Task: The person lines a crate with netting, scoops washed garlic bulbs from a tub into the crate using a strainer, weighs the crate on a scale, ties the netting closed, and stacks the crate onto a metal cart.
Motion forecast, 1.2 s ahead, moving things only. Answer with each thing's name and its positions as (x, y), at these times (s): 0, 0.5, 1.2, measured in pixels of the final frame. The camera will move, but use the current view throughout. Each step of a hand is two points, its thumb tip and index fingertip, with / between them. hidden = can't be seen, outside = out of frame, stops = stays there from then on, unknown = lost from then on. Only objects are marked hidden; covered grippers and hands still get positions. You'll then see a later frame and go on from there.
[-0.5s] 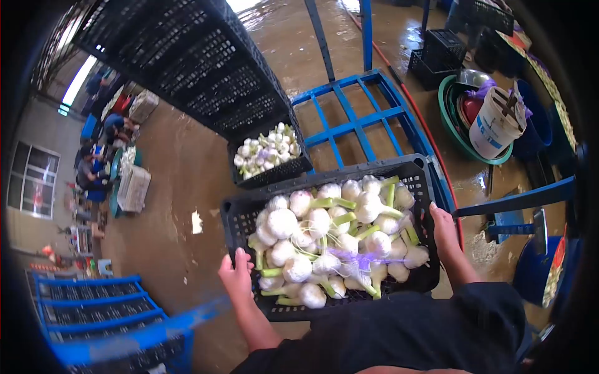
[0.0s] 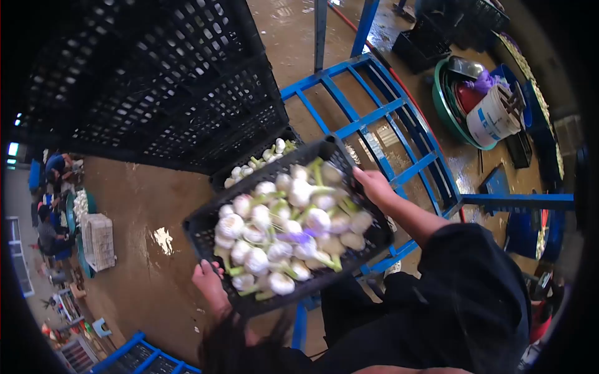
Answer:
black plastic crate of garlic bulbs: (288, 227) (258, 179) (255, 182)
left hand: (204, 257)/(212, 263) (199, 207)/(201, 210) (196, 224)/(191, 230)
right hand: (355, 167)/(356, 185) (297, 132)/(306, 135) (299, 151)/(304, 148)

